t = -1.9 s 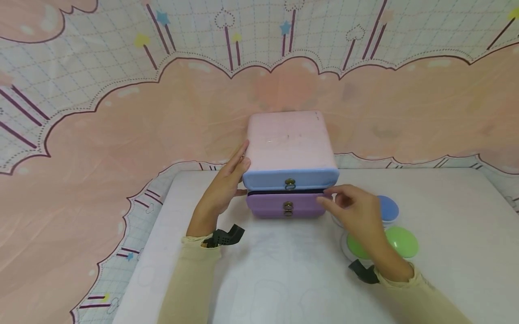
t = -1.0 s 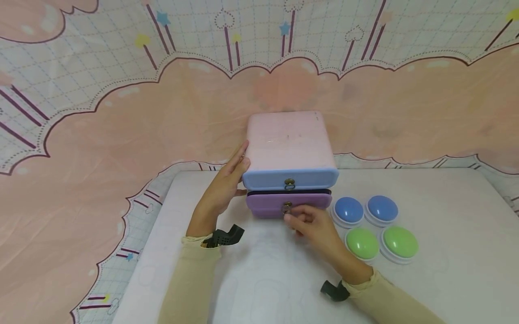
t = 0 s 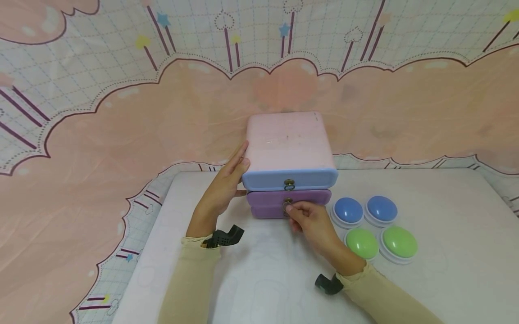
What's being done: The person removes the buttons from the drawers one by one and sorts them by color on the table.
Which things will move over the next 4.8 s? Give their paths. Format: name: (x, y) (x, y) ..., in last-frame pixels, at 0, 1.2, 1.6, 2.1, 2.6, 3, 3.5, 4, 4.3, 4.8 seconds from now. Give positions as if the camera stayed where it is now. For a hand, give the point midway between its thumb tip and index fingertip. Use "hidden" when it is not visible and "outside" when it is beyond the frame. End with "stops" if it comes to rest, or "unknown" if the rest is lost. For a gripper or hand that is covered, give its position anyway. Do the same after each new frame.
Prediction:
purple drawer: (284, 212) (287, 212) (288, 212) (288, 212) (288, 215) (289, 220) (290, 226) stops
right hand: (281, 211) (286, 215) (285, 219) (283, 221) (284, 225) (286, 235) (286, 247) (286, 250) (287, 252) (291, 253)

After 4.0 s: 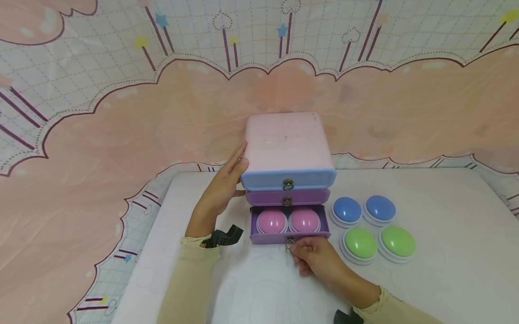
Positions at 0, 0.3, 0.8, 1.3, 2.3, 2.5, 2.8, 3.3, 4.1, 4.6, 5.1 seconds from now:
right hand: (285, 250) (285, 251) (289, 252) (297, 230) (294, 218) stops

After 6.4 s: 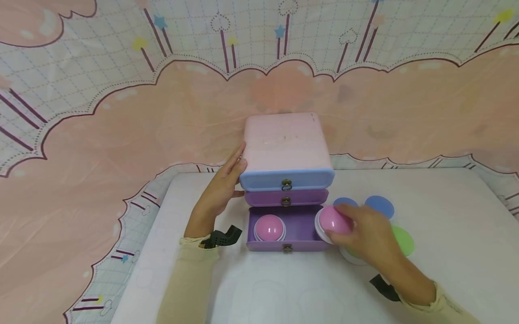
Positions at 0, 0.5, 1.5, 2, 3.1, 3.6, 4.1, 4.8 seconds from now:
pink dome button: (333, 224) (350, 237) (378, 279) (376, 284) (373, 281) (373, 280) (373, 281) (371, 286)
right hand: (325, 220) (342, 233) (364, 276) (362, 284) (358, 280) (360, 281) (358, 280) (296, 244)

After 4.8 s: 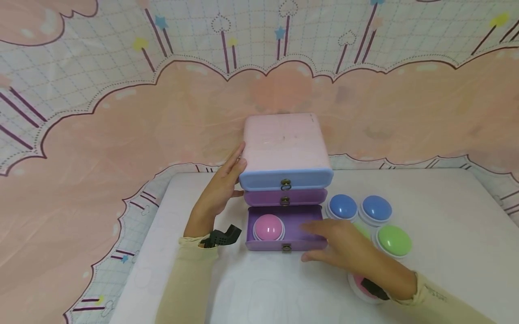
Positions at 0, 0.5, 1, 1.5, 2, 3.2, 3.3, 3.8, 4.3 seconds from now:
pink dome button: (269, 229) (269, 229) (267, 228) (268, 229) (268, 229) (290, 224) (292, 225) (302, 223) (320, 219)
right hand: (295, 244) (265, 228) (254, 225) (254, 227) (257, 228) (278, 223) (281, 223) (293, 221) (311, 216)

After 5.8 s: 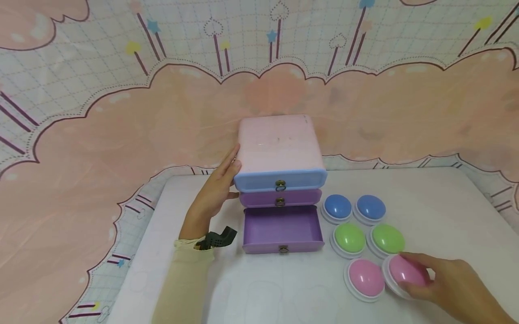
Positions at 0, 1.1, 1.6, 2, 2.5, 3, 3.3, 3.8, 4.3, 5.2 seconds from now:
right hand: (392, 272) (393, 274) (392, 272) (391, 267) (352, 240) (318, 238) (307, 239) (298, 243) (299, 246) (295, 230)

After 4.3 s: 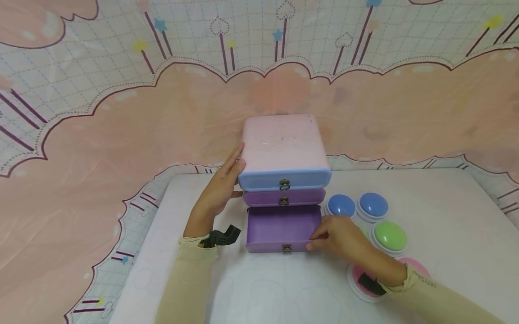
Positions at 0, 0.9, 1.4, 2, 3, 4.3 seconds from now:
purple drawer: (285, 229) (284, 224) (284, 222) (284, 222) (284, 222) (284, 214)
right hand: (302, 246) (299, 230) (298, 227) (281, 237) (277, 237) (277, 221)

